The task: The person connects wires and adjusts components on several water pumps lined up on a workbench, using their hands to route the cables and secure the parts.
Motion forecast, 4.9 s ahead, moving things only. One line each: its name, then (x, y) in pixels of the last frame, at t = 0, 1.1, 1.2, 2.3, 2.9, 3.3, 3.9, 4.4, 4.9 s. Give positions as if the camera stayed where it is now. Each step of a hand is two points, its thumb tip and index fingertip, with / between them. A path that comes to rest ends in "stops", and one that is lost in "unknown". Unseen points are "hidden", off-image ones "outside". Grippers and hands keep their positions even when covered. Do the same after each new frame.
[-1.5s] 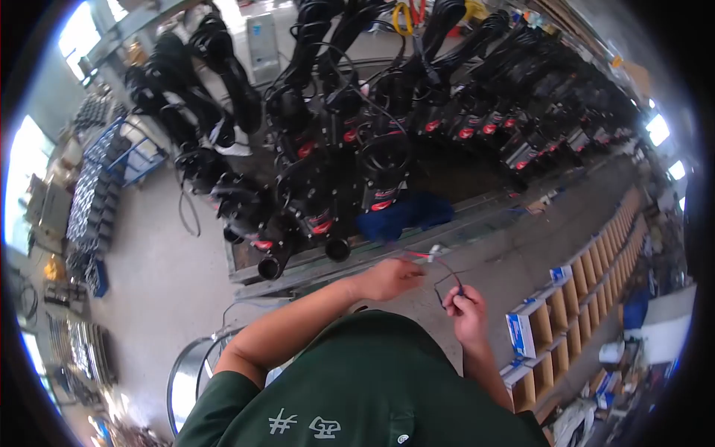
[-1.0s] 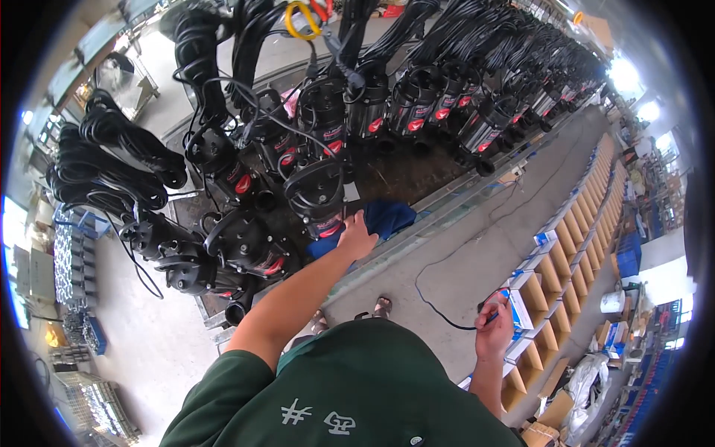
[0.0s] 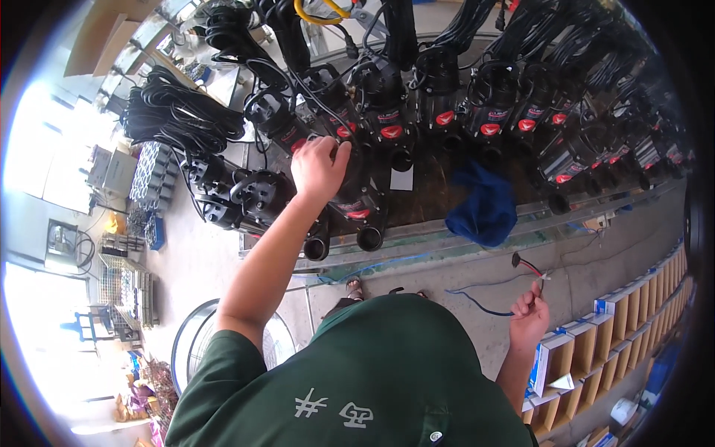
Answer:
red and blue test lead with black socket: (536, 275) (449, 216) (448, 204) (311, 161) (293, 152) (309, 144) (216, 190) (211, 168) (199, 172)
black and steel water pump: (226, 209) (226, 209) (226, 209) (233, 218) (247, 217) (264, 205) (267, 212) stops
black and steel water pump: (271, 201) (282, 207) (286, 207) (330, 199) stops
black and steel water pump: (349, 188) (368, 167) stops
left hand: (347, 144)/(334, 151) (272, 168)/(263, 171) (279, 170)/(268, 179) (239, 205)/(237, 193) (247, 196)/(239, 192) (274, 187)/(267, 176) (196, 146)/(185, 141) (179, 158)/(186, 152) (182, 168)/(189, 164)
right hand: (541, 295)/(537, 279) (462, 244)/(450, 238) (448, 246)/(435, 238) (307, 177)/(312, 176) (293, 154)/(302, 157) (311, 149)/(314, 152) (217, 188)/(215, 185) (206, 169)/(210, 172) (195, 177)/(199, 176)

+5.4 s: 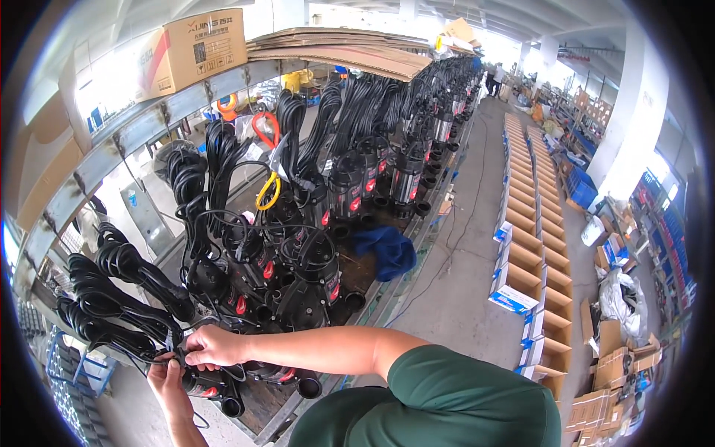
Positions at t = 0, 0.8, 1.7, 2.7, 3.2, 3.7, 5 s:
red and blue test lead with black socket: (194, 358) (194, 351) (197, 349) (219, 348) (217, 345) (218, 347) (213, 356)
black and steel water pump: (203, 382) (190, 379) (194, 376) (206, 356) (216, 352) (188, 385) (185, 389)
left hand: (172, 358)/(173, 354) (236, 402)/(229, 398) (243, 400)/(230, 395) (259, 387)/(248, 379) (270, 390)/(263, 387) (192, 360)/(186, 352) (134, 371)/(139, 370)
right hand: (187, 359)/(195, 363) (191, 363)/(183, 351) (190, 357)/(186, 352) (194, 341)/(196, 341) (198, 336)/(196, 337) (196, 337)/(194, 336) (182, 355)/(183, 355)

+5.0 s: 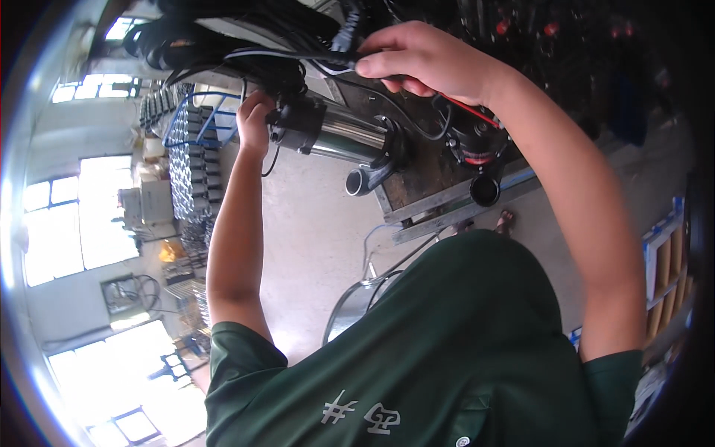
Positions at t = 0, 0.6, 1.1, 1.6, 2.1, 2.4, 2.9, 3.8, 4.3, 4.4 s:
red and blue test lead with black socket: (419, 87) (416, 88) (412, 85) (428, 75) (434, 81) (440, 82) (442, 79) (428, 83) (419, 78) (420, 75)
black and steel water pump: (333, 133) (320, 143) (333, 157) (354, 146) (377, 112) (379, 96) (382, 98) (358, 134) (354, 116) (348, 112)
left hand: (265, 107)/(272, 106) (245, 132)/(252, 127) (256, 154)/(261, 157) (338, 94)/(316, 95) (343, 32)/(336, 17) (336, 36)/(340, 16) (346, 22)/(344, 9) (350, 99)/(337, 83) (338, 67)/(319, 69) (337, 66)/(320, 64)
right hand: (361, 71)/(359, 77) (353, 73)/(348, 78) (356, 66)/(351, 69) (371, 49)/(374, 65) (375, 42)/(384, 57) (376, 37)/(381, 50) (383, 38)/(390, 51) (392, 48)/(382, 59) (388, 57)/(382, 71) (388, 56)/(384, 69)

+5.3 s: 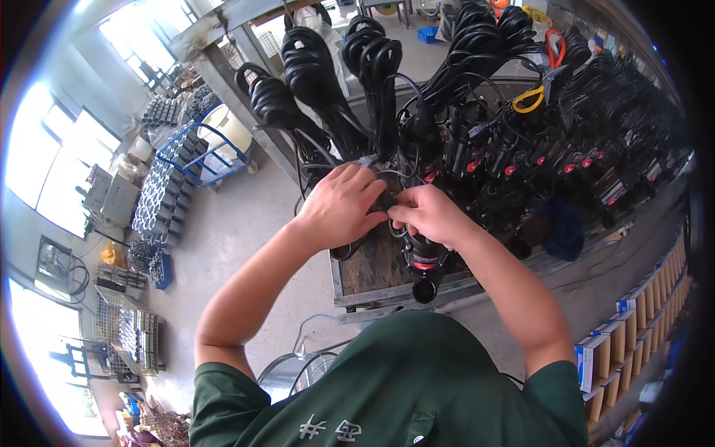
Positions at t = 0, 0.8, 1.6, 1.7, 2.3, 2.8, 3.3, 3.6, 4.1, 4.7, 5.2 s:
red and blue test lead with black socket: (402, 212) (441, 186) (451, 181) (451, 182) (451, 183) (456, 188) (463, 187) (467, 188) (467, 187) (471, 185) (470, 193)
black and steel water pump: (427, 246) (427, 246) (427, 246) (427, 246) (427, 246) (427, 246) (416, 237) (410, 238) (406, 236) (433, 240) (371, 251)
left hand: (380, 216)/(383, 186) (341, 194)/(324, 174) (412, 158)/(406, 153) (412, 158)/(405, 153) (422, 158)/(414, 154) (430, 167)/(425, 161) (440, 295)/(442, 288) (439, 294)/(440, 289) (438, 295)/(437, 288) (446, 200)/(441, 201) (317, 224)/(313, 229)
right hand: (391, 214)/(390, 213) (438, 181)/(433, 187) (448, 170)/(441, 177) (447, 169)/(441, 177) (450, 172)/(447, 182) (449, 187)/(447, 193) (452, 187)/(437, 168) (455, 182)/(438, 169) (457, 175)/(439, 165) stops

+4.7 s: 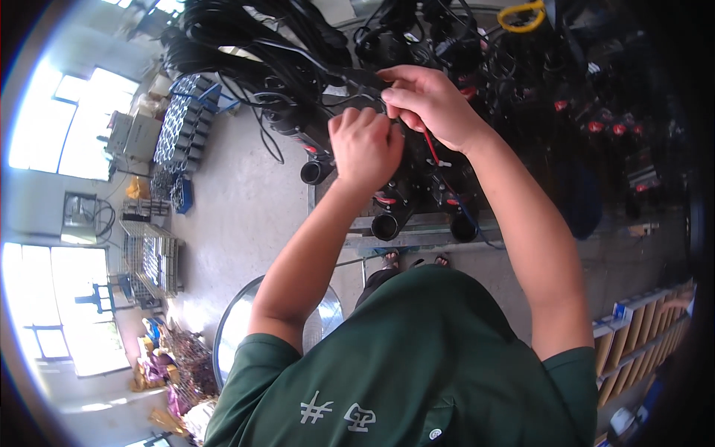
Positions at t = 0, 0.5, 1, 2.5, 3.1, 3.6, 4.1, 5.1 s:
red and blue test lead with black socket: (411, 112) (413, 121) hidden (420, 118) (424, 119) (423, 117) (419, 112) (424, 112)
black and steel water pump: (385, 173) (338, 177) (322, 183) (358, 152) (359, 145) (355, 171) (318, 210) (299, 175)
left hand: (393, 128)/(385, 129) (269, 150)/(266, 155) (253, 167)/(257, 167) (361, 72)/(362, 71) (359, 63)/(363, 61) (372, 95)/(376, 100) (330, 179)/(329, 179) (335, 243)/(337, 235)

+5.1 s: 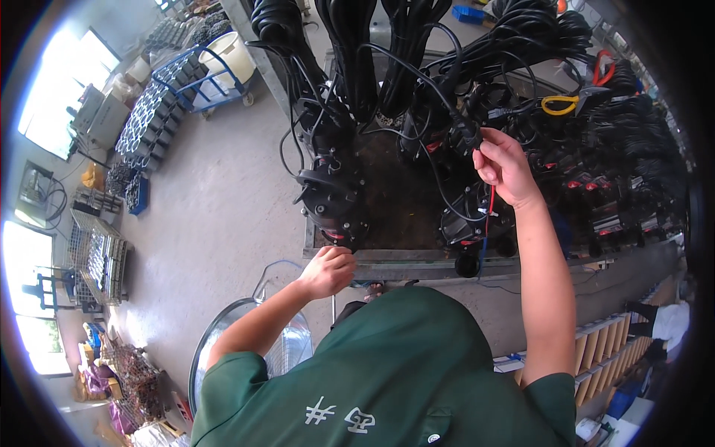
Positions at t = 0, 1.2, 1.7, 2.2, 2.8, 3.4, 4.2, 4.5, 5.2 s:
red and blue test lead with black socket: (487, 168) (473, 189) (491, 168) (492, 165) (491, 166) (495, 150) (490, 147) (496, 149) (504, 190)
black and steel water pump: (334, 201) (361, 215) stops
black and steel water pump: (427, 129) (427, 129) (427, 129) (427, 129) (427, 129) (437, 121) (437, 124) (438, 135) (401, 129)
left hand: (350, 275)/(356, 267) (423, 177)/(427, 147) (470, 91)/(468, 83) (487, 106)/(485, 104) (478, 119)/(477, 120) (421, 157)/(426, 158) (453, 87)/(446, 71) (451, 87)/(436, 75) (412, 63)/(414, 53)
right hand: (484, 142)/(470, 133) (451, 170)/(450, 178) (491, 144)/(486, 152) (489, 141)/(477, 152) (486, 139)/(474, 142) (483, 156)/(487, 158) (481, 150)/(482, 153) (486, 150)/(486, 151) (488, 147)/(487, 151)

